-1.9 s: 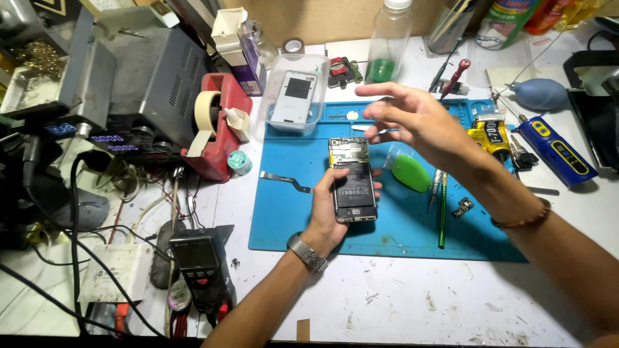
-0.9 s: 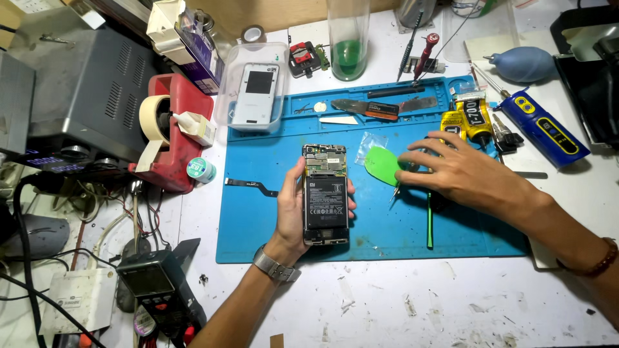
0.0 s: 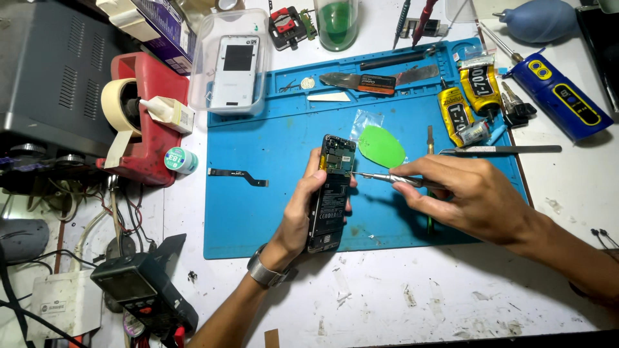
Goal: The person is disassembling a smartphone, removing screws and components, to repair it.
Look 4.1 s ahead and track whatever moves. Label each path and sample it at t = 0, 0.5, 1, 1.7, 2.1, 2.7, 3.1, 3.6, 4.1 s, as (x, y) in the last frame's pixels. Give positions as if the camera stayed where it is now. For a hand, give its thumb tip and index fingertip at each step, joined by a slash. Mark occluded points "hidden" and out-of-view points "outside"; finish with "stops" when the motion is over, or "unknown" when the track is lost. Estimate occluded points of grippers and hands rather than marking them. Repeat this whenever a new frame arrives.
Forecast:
opened smartphone with black battery: (331, 194) (333, 195) (342, 192) (342, 191) (338, 190) (329, 187) (328, 188) (348, 211) (351, 204)
clear plastic tub holding a white phone cover: (231, 64) (231, 64) (231, 64) (231, 64) (231, 64) (231, 64) (226, 65) (230, 82) (272, 138)
left hand: (323, 172)/(343, 158) (326, 174)/(344, 160) (337, 172)/(360, 156) (345, 209)/(357, 158) (342, 208)/(355, 160) (328, 197)/(344, 152) (332, 198)/(347, 163) (351, 228)/(371, 191) (359, 209)/(364, 167)
right hand: (400, 196)/(395, 179) (398, 198)/(393, 179) (404, 199)/(419, 178) (397, 206)/(413, 165) (394, 201)/(387, 176) (317, 134)/(332, 125) (233, 59)/(238, 58) (258, 129)/(255, 122) (387, 141)/(328, 100)

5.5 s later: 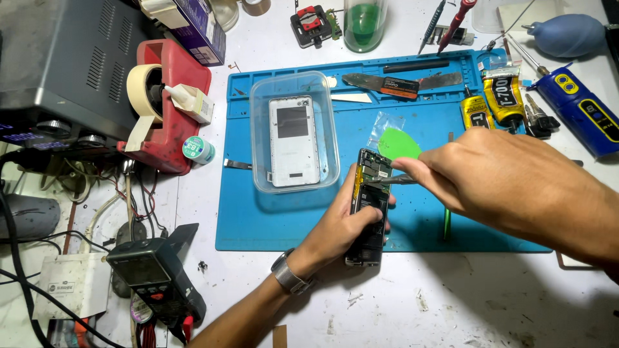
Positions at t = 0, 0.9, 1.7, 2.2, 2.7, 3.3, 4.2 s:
opened smartphone with black battery: (368, 207) (368, 207) (367, 205) (363, 208) (364, 211) (367, 216) (324, 190)
silver precision screwdriver: (411, 180) (421, 181) (407, 170) (373, 169) (358, 178) (337, 142) (388, 143)
left hand: (380, 211)/(382, 168) (382, 212)/(380, 171) (376, 209)/(377, 174) (374, 206)/(372, 180) (373, 211)/(374, 185) (369, 220)/(385, 175) (338, 185)/(304, 112)
right hand: (404, 173)/(452, 198) (395, 200)/(411, 169) (412, 192)/(420, 177) (360, 184)/(360, 175) (369, 179)/(372, 178) (340, 159)/(347, 145) (378, 164)/(354, 142)

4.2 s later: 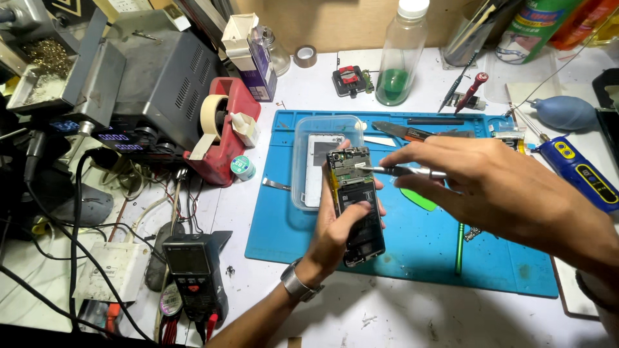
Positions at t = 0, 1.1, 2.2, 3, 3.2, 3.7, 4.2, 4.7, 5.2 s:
opened smartphone with black battery: (356, 206) (352, 202) (344, 197) (305, 178) (315, 182) (336, 194) (341, 194) (339, 195) (327, 190)
silver precision screwdriver: (414, 171) (402, 179) (406, 179) (383, 179) (378, 179) (365, 178) (360, 185) (368, 172) (376, 159)
left hand: (369, 202)/(346, 143) (363, 200)/(348, 137) (352, 192)/(340, 137) (308, 163)/(305, 137) (306, 160)/(314, 137) (296, 151)/(357, 154) (319, 161)/(323, 131) (308, 154)/(361, 157) (305, 156)/(341, 138)
right hand: (405, 187)/(386, 169) (401, 170)/(421, 200) (387, 190)/(395, 177) (366, 166)/(346, 150) (364, 157)/(350, 135) (355, 177)/(341, 160) (354, 179)/(342, 163) (363, 182)/(355, 167) (367, 163)/(354, 151)

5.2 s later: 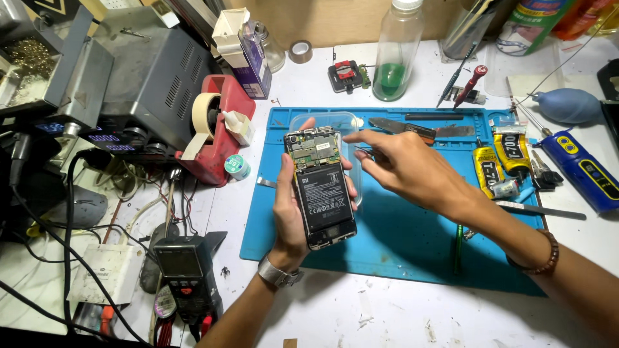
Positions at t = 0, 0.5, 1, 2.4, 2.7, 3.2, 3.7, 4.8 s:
opened smartphone with black battery: (321, 188) (329, 182) (335, 181) (359, 177) (339, 188) (346, 174) (366, 182) (359, 180)
silver precision screwdriver: (372, 155) (399, 195) (396, 201) (400, 201) (401, 199) (401, 200) stops
left hand: (297, 153)/(335, 134) (308, 160)/(323, 114) (324, 172)/(330, 121) (358, 196)/(363, 140) (325, 173)/(337, 126) (337, 193)/(345, 136) (364, 208)/(371, 148) (355, 206)/(359, 143)
right hand: (363, 159)/(349, 147) (341, 168)/(329, 148) (345, 174)/(328, 161) (351, 181)/(346, 152) (364, 183)/(333, 159) (351, 180)/(330, 163) (351, 178)/(336, 150) (354, 184)/(343, 151)

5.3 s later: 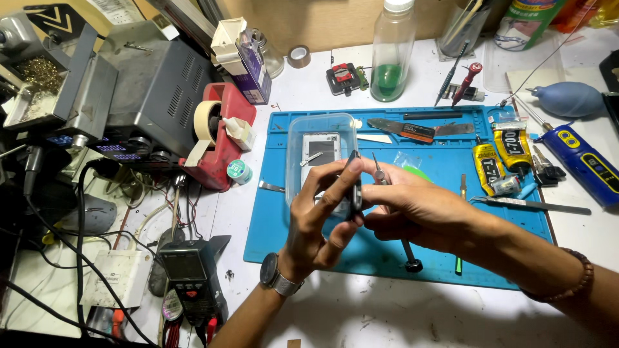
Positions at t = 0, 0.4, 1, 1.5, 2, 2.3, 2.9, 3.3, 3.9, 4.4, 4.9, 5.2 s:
opened smartphone with black battery: (355, 188) (320, 189) (331, 194) (334, 197) (333, 197) (332, 196) (327, 192) (328, 195) (325, 192) (280, 178) (266, 171) (277, 175)
silver precision screwdriver: (395, 215) (406, 182) (405, 167) (408, 159) (406, 158) (407, 159) (400, 160) (398, 166) (396, 165) hidden hidden hidden
clear plastic tub holding a white phone cover: (322, 159) (322, 159) (322, 159) (322, 159) (322, 159) (322, 159) (322, 159) (322, 159) (322, 159) (322, 159) (342, 180) (358, 192)
left hand: (351, 225)/(355, 161) (291, 164)/(310, 123) (312, 158)/(333, 128) (317, 161)/(339, 130) (316, 162)/(336, 128) (319, 163)/(336, 126) (314, 160)/(326, 123) (318, 165)/(329, 126) (309, 159)/(326, 126) (246, 156)/(292, 152) (233, 150)/(268, 134) (245, 145)/(290, 144)
right hand: (350, 203)/(335, 178) (377, 163)/(353, 178) (394, 182)/(405, 166) (384, 169)/(391, 160) (385, 170)/(390, 158) (384, 169)/(391, 161) (384, 180)/(403, 156) (375, 168)/(385, 140) (375, 170)/(383, 158) (375, 176)/(371, 174) (366, 215)/(369, 216) (375, 195)/(376, 195)

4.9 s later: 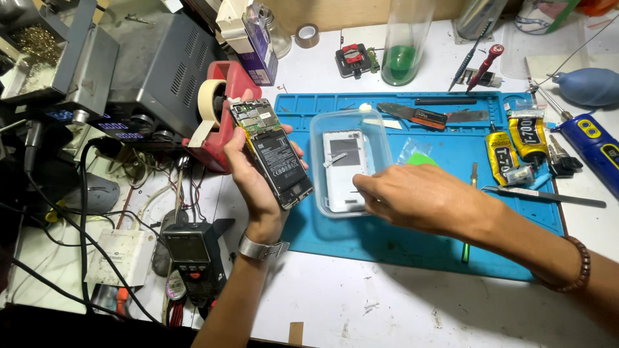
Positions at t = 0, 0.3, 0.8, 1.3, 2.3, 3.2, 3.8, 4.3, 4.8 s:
opened smartphone with black battery: (272, 153) (284, 157) (308, 164) (320, 170) (324, 174) (326, 175) (323, 174) (315, 168) (315, 169)
silver precision screwdriver: hidden hidden hidden (422, 130) (400, 134) (402, 136) (398, 139) hidden hidden
clear plastic tub holding a white phone cover: (351, 163) (366, 176) (374, 178) stops
left hand: (239, 130)/(274, 114) (251, 125)/(298, 125) (283, 129)/(306, 96) (303, 133)/(329, 101) (317, 142)/(334, 100) (322, 142)/(336, 101) (316, 140)/(332, 99) (294, 131)/(322, 98) (296, 132)/(325, 99)
right hand: (373, 201)/(377, 202) (383, 180)/(384, 180) (415, 152)/(384, 145) (396, 145)/(388, 117) (398, 123)/(400, 145) (400, 125)/(410, 155) (385, 145)/(391, 138) (392, 164)/(405, 164) (409, 142)/(417, 134)

